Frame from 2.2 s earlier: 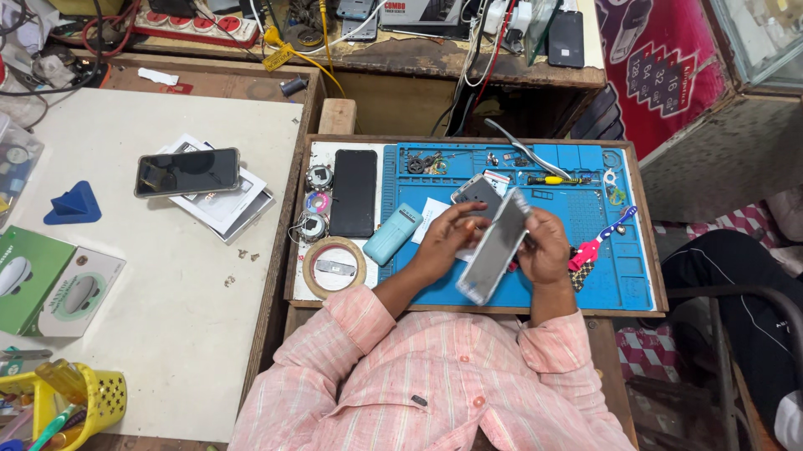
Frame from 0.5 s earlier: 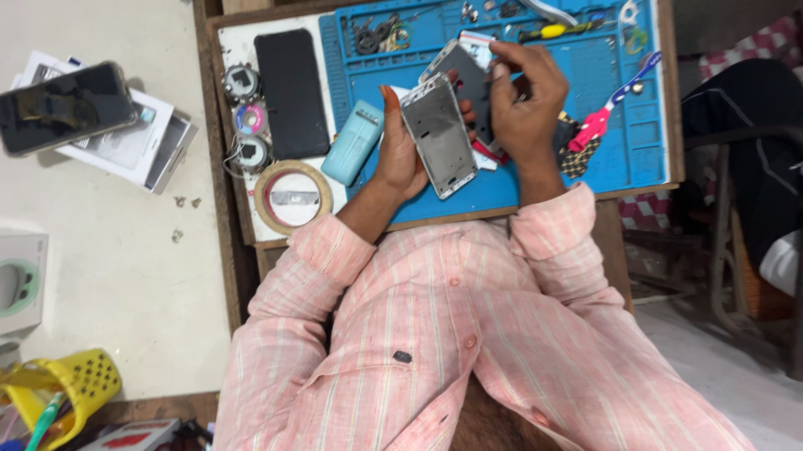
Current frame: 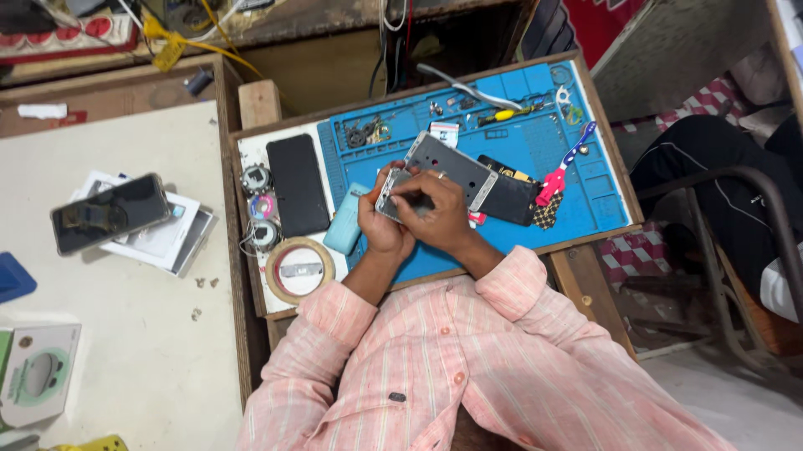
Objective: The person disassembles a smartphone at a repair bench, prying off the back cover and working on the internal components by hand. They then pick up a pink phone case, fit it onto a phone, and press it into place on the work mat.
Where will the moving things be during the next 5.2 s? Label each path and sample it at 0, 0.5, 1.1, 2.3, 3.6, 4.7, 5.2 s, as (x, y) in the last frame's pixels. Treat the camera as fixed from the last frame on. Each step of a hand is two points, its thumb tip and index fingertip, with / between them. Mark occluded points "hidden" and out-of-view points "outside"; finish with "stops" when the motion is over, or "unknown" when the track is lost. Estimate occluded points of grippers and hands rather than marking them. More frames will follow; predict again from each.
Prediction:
left hand: (376, 186)/(399, 163) (383, 181)/(401, 166) (394, 177)/(412, 162) (388, 175)/(409, 166) (380, 175)/(409, 168) (364, 183)/(394, 169) (351, 189)/(363, 166)
right hand: (395, 200)/(399, 193) (393, 205)/(400, 200) (406, 179)/(417, 176) (393, 210)/(396, 204) (391, 214)/(396, 206) (422, 176)/(428, 172) (457, 159)/(453, 158)

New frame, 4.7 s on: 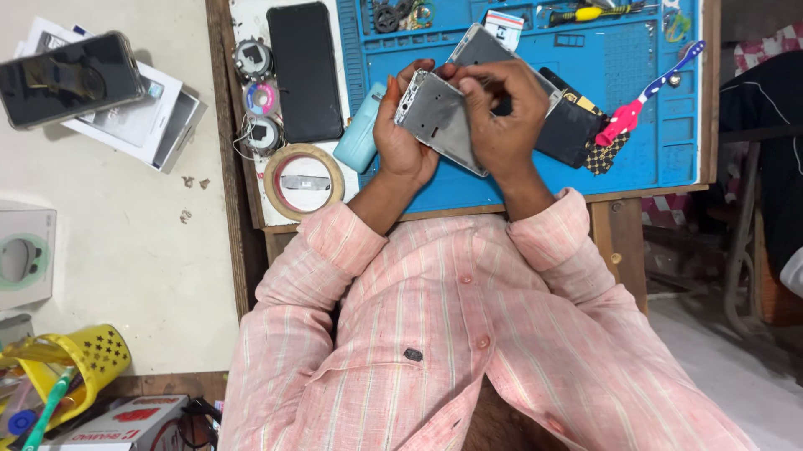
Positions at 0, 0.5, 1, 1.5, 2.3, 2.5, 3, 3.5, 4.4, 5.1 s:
silver phone midframe: (443, 120) (432, 103) (436, 98) (474, 149) (474, 170) (451, 151) (444, 141) (445, 122) (451, 108) (419, 113)
gray phone rear housing: (492, 60) (492, 60) (492, 60) (492, 60) (492, 60) (492, 60) (492, 60) (499, 79) (506, 105) (472, 101)
black phone display panel: (567, 130) (567, 130) (567, 130) (567, 130) (567, 130) (567, 130) (567, 130) hidden hidden (530, 117)
left hand: (388, 77)/(427, 64) (372, 84)/(391, 53) (373, 86)/(389, 55) (448, 94)/(491, 110) (471, 133)/(492, 106) (448, 122)/(474, 90) (449, 136)/(458, 81) (441, 161)/(453, 71) (450, 139)/(469, 67) (433, 139)/(442, 64)
right hand: (465, 79)/(473, 74) (513, 62)/(507, 59) (510, 61)/(504, 74) (519, 64)/(508, 67) (504, 67)/(495, 61) (523, 64)/(520, 55) unknown

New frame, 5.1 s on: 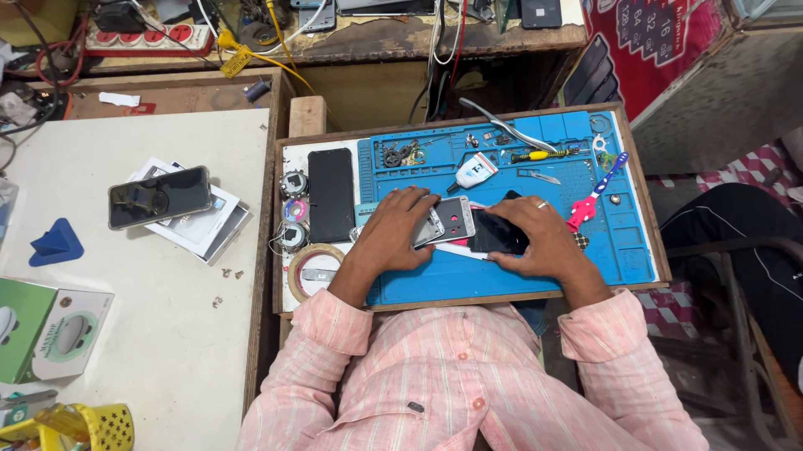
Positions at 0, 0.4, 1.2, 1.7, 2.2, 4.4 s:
silver phone midframe: (418, 229) (370, 243) (387, 260) (402, 275) stops
gray phone rear housing: (453, 219) (450, 227) (438, 207) (380, 210) (385, 230) (464, 232)
black phone display panel: (497, 231) (502, 223) (516, 235) (585, 224) hidden (532, 197)
pink phone back cover: (459, 242) (459, 242) (459, 242) (459, 242) hidden (442, 226)
left hand: (431, 251)/(436, 194) (447, 268)/(439, 202) (430, 247)/(417, 192) (344, 198)/(379, 184) (358, 209)/(392, 202) (432, 215)/(439, 215)
right hand: (492, 259)/(490, 211) (496, 248)/(496, 207) (505, 261)/(517, 223) (625, 218)/(588, 196) unknown

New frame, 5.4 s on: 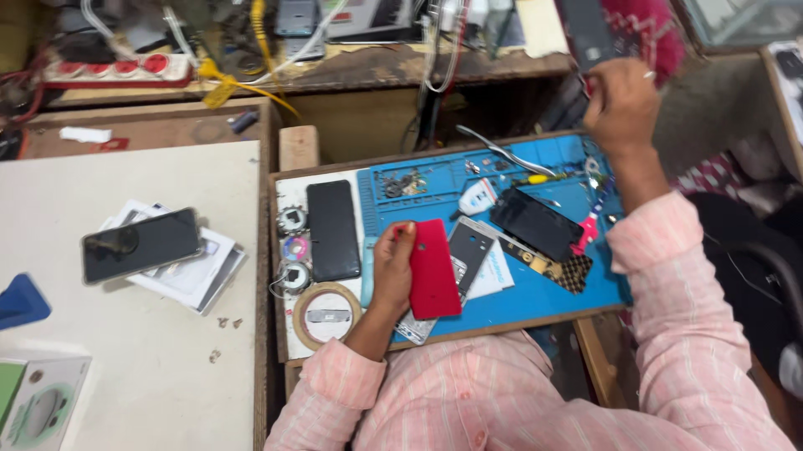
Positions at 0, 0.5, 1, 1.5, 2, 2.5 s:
black smartphone with white sticker: (587, 31) (495, 202) (467, 238) (468, 243) (476, 242) (460, 243)
left hand: (410, 227)/(419, 228) (433, 250)/(416, 216) (452, 253)/(428, 215) (454, 255)/(437, 236) (470, 272)/(453, 217) (453, 295)/(433, 244)
right hand: (594, 77)/(588, 70) (521, 256)/(519, 254) (497, 268)/(508, 265) (494, 265)/(515, 263) (492, 259)/(495, 249) (470, 296)/(466, 252)

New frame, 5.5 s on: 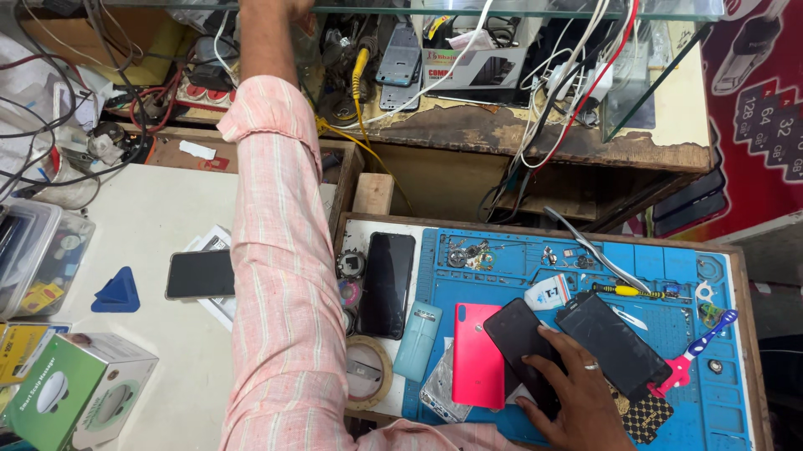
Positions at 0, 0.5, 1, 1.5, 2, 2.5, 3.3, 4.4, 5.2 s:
pink phone back cover: (478, 355) (478, 355) (478, 355) (478, 355) (478, 355) (478, 355) (485, 360) (490, 361) (503, 371)
black smartphone with white sticker: (527, 351) (527, 351) (527, 351) (527, 351) (552, 318) (548, 322) (550, 343) stops
right hand: (522, 400)/(529, 358) (521, 399)/(528, 358) (521, 391)/(529, 357) (525, 382)/(537, 352) (543, 360)/(554, 338) (540, 355)/(551, 331) (541, 352)/(552, 327) stops

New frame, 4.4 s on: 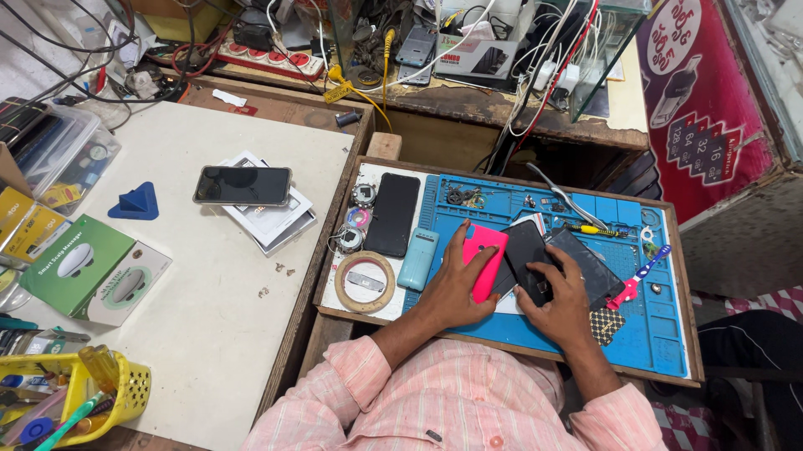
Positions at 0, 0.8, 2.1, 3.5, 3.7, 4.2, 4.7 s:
pink phone back cover: (482, 261) (492, 271) (493, 268) (495, 272) (495, 273) (495, 273) (489, 265)
left hand: (495, 299)/(494, 248) (499, 307)/(502, 261) stops

